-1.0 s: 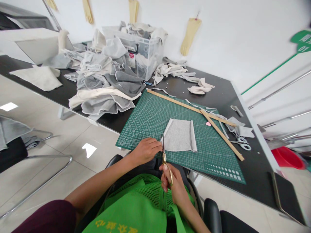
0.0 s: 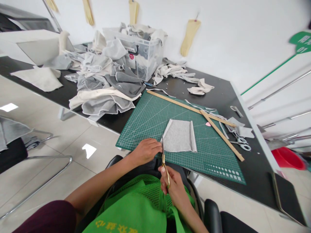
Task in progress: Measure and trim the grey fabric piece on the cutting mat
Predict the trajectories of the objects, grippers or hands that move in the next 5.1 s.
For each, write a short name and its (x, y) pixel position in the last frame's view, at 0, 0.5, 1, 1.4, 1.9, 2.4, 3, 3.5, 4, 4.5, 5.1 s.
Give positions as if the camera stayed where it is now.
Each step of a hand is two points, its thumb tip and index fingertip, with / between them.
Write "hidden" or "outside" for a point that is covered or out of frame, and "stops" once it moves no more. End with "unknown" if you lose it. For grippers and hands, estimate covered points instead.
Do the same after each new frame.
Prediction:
gold-handled scissors: (164, 161) (165, 167) (167, 169) (173, 177) (190, 154) (202, 158) (174, 181) (167, 164) (165, 160) stops
left hand: (160, 150)/(161, 151) (164, 152)/(165, 140) (162, 141)/(163, 144) (160, 147)/(160, 143) (154, 150)/(164, 152) (158, 154)/(164, 150) (156, 157)/(161, 151) stops
right hand: (162, 168)/(161, 177) (165, 178)/(162, 185) (168, 181)/(164, 187) (181, 187)/(173, 194) (197, 154)/(185, 159) (209, 159)/(197, 161) (178, 193)/(174, 202) (167, 173)/(165, 181) (165, 168)/(164, 176) stops

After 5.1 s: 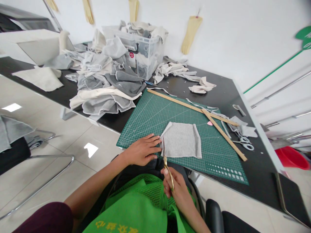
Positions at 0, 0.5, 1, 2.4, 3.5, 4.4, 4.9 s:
gold-handled scissors: (165, 161) (165, 162) (165, 163) (164, 159) (164, 160) (166, 166) (168, 167)
left hand: (157, 158)/(162, 151) (157, 158)/(162, 152) (157, 158)/(162, 152) (156, 158)/(162, 153) (156, 158)/(161, 154) (165, 147)/(169, 137) (162, 147)/(167, 141)
right hand: (165, 169)/(163, 177) (164, 170)/(163, 180) (164, 172)/(162, 182) (162, 167)/(161, 176) (162, 169)/(161, 178) (166, 175)/(166, 186) (169, 174)/(168, 185)

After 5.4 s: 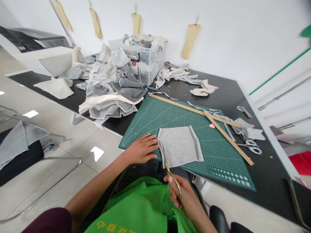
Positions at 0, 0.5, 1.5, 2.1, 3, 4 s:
gold-handled scissors: (168, 168) (167, 168) (166, 169) (163, 161) (164, 162) (163, 164)
left hand: (157, 158)/(160, 148) (157, 163)/(160, 149) (152, 158)/(158, 147) (151, 155)/(157, 146) stops
right hand: (169, 176)/(169, 188) (167, 178)/(165, 178) (167, 177)/(165, 175) (162, 166)/(169, 171) (164, 168)/(170, 174) (163, 170)/(171, 177)

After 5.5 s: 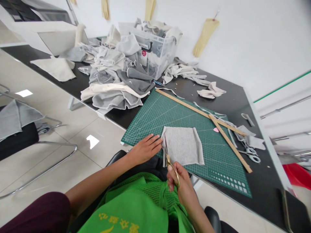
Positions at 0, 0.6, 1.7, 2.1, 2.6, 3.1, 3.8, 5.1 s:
gold-handled scissors: (168, 160) (167, 159) (166, 161) (167, 158) (166, 155) (165, 156) (166, 157) (166, 152)
right hand: (168, 166)/(173, 175) (166, 165)/(173, 175) (165, 168)/(173, 178) (166, 164)/(170, 175) (164, 161)/(169, 171) (163, 162)/(170, 171) (165, 162)/(172, 171) (164, 157)/(171, 166)

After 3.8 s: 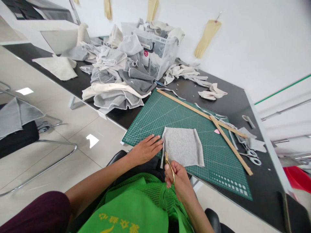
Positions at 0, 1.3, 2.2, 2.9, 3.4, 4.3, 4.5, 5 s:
gold-handled scissors: (167, 158) (167, 153) (166, 154) (169, 160) (192, 157) (195, 155) (189, 159) (170, 163)
left hand: (156, 151)/(162, 147) (157, 151)/(163, 147) (156, 151)/(163, 147) (155, 152)/(164, 146) (167, 167)/(166, 147) (163, 136)/(164, 136) (162, 136)/(164, 134) (160, 138)/(161, 135)
right hand: (166, 163)/(173, 172) (165, 158)/(172, 166) (163, 161)/(171, 169) (171, 167)/(176, 174) (201, 161)/(199, 169) (202, 159)/(194, 157) (197, 167)/(190, 161) (177, 172)/(171, 174)

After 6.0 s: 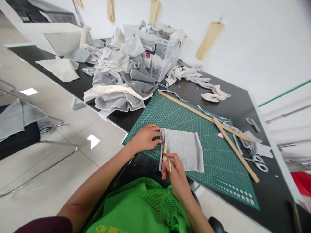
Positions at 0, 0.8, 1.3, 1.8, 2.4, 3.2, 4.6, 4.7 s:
gold-handled scissors: (165, 151) (165, 151) (165, 151) (164, 152) (165, 147) (165, 146) (172, 154) (178, 158)
right hand: (165, 157)/(164, 158) (164, 158)/(164, 158) (164, 157)/(164, 158) (165, 157)/(165, 158) (165, 151)/(165, 155) (164, 151)/(166, 154) (178, 157)/(177, 163) (187, 161)/(183, 166)

